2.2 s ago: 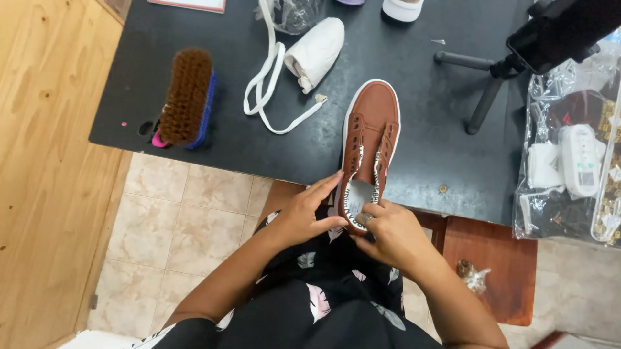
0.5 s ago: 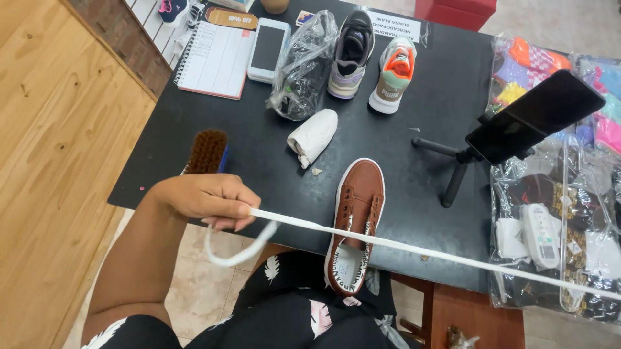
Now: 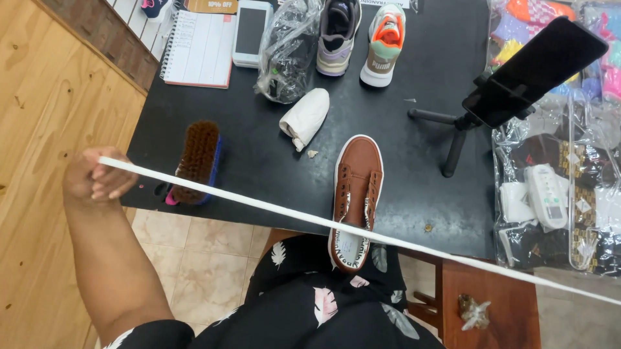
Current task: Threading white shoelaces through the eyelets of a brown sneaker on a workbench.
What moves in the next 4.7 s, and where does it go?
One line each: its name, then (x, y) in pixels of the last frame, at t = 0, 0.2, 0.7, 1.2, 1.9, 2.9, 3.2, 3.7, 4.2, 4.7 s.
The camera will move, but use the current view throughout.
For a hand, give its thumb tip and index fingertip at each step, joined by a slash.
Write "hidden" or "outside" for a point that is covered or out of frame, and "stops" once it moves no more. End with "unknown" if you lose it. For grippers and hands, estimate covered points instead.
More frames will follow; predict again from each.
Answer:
brown sneaker: (355, 202) (355, 202) (355, 202) (350, 201) (349, 202) (346, 198) (345, 202) (342, 199) (359, 192) (359, 189)
white shoelace: (349, 230) (334, 173) (331, 107) (331, 103) (335, 102) (379, 111) (374, 117) (396, 177) (400, 156) (391, 170)
left hand: (97, 156)/(97, 179) (67, 108)/(82, 126) (330, 152)/(330, 145) (340, 161)/(336, 157) (346, 171)/(340, 168) (325, 181)/(322, 158) (331, 182)/(335, 155) (319, 175)/(325, 160) (380, 193)/(389, 175) (381, 170)/(381, 170)

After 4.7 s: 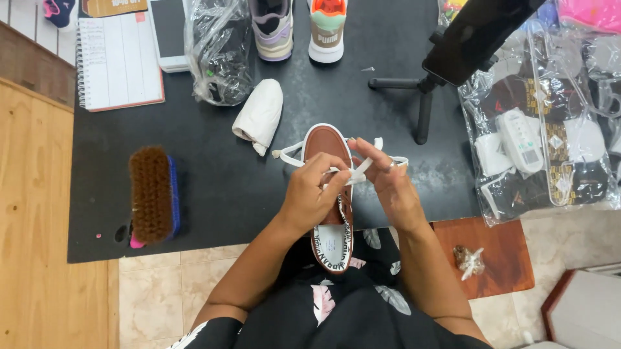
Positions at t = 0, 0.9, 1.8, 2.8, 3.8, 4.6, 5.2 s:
white shoelace: (359, 170) (375, 146) (362, 142) (342, 154) (325, 157) (323, 172) (321, 175)
left hand: (349, 170)/(349, 168) (242, 98)/(247, 108) (339, 169)/(339, 167) (328, 247)/(320, 253) (305, 187)/(301, 178) (323, 236)/(305, 238) (304, 281)/(273, 292)
right hand: (407, 167)/(358, 141) (459, 138)/(464, 132) (350, 159)/(354, 152) (338, 190)/(340, 171) (333, 164)/(326, 164) stops

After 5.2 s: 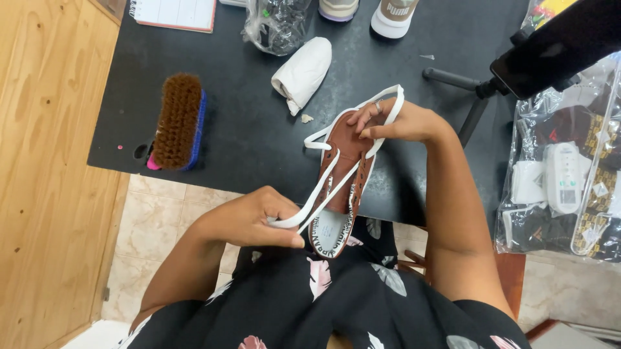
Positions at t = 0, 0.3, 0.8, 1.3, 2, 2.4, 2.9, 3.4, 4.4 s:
white shoelace: (351, 145) (346, 139) (350, 138) (352, 134) (362, 145) (369, 146) (330, 178) (314, 187) (337, 135)
left hand: (305, 241)/(273, 242) (330, 156)/(333, 175) (355, 152)/(369, 160) (352, 145)/(367, 169) (349, 176)/(348, 145) (353, 163)/(358, 155) (343, 273)/(351, 275) (227, 347)/outside (336, 186)/(320, 181)
right hand: (363, 136)/(355, 134) (367, 142)/(387, 124) (343, 168)/(341, 172) (350, 182)/(355, 189) (350, 163)/(354, 155) (344, 173)/(347, 168) (347, 130)/(342, 113) (347, 129)/(343, 107) (376, 88)/(383, 95)

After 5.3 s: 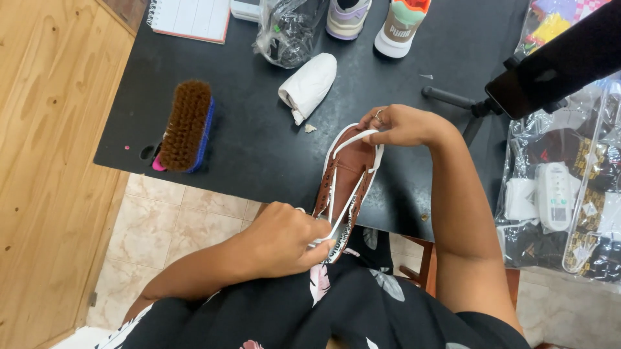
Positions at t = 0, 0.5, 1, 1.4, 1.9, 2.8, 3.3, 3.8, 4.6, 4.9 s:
white shoelace: (344, 150) (347, 152) (347, 147) (346, 155) (343, 154) (338, 189) (339, 187) (339, 189) (344, 189) (341, 195)
left hand: (327, 243)/(319, 240) (318, 276)/(285, 271) (307, 263)/(293, 261) (304, 266)/(291, 266) (324, 278)/(294, 269) (340, 249)/(312, 215) (319, 218)/(308, 217) (326, 231)/(308, 232) (333, 257)/(310, 259) (331, 246)/(315, 243)
right hand: (367, 141)/(372, 145) (362, 156)/(368, 155) (362, 148)/(363, 156) (362, 158)/(369, 168) (362, 152)/(371, 164) (350, 158)/(353, 167) (347, 161)/(351, 170) (348, 153)/(350, 161) (344, 151)/(344, 151) (346, 181)/(360, 165)

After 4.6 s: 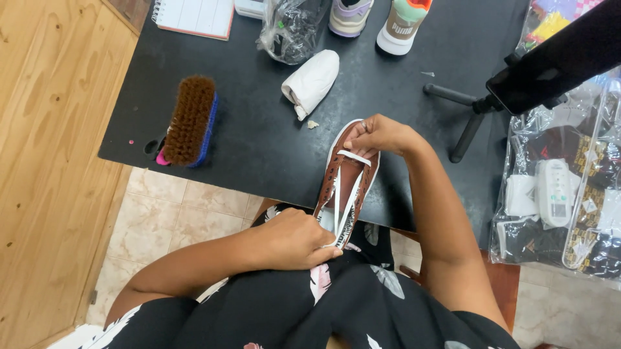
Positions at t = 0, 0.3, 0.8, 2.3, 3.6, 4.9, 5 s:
brown sneaker: (345, 186) (344, 188) (346, 187) (354, 172) stops
white shoelace: (345, 184) (343, 190) (350, 194) (371, 151) (375, 155) (368, 153) (371, 152)
left hand: (335, 250)/(312, 253) (333, 240)/(317, 237) (340, 237)/(336, 223) (333, 159)/(330, 155) (365, 153)/(359, 155) (368, 161)/(373, 158) (370, 160)/(373, 158)
right hand: (345, 147)/(345, 148) (348, 177)/(361, 161) (351, 181)/(346, 179) (487, 219)/(494, 217) (410, 186)/(413, 179) (381, 163)/(382, 159) (380, 167)/(383, 159)

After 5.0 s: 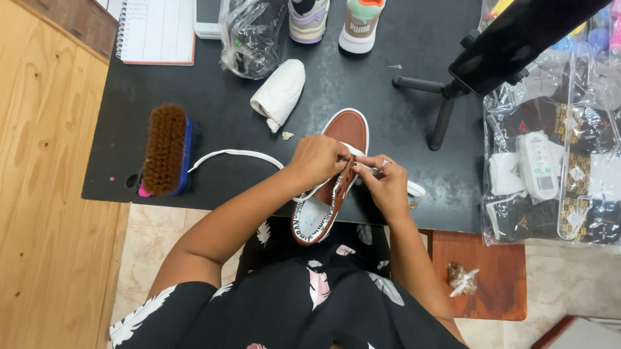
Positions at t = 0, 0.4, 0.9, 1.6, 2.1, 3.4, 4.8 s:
white shoelace: (344, 155) (349, 152) (347, 152) (340, 153) (321, 153) (330, 152) (317, 156)
left hand: (345, 163)/(348, 161) (345, 161)/(348, 159) (341, 156)/(342, 154) (327, 146)/(326, 141) (150, 120)/(147, 120) (324, 152)/(316, 158) (273, 154)/(269, 141)
right hand: (355, 168)/(357, 160) (361, 159)/(363, 152) (358, 153)/(362, 143) (335, 169)/(359, 149) (340, 164)/(355, 156) (328, 166)/(352, 143) (339, 165)/(337, 151)

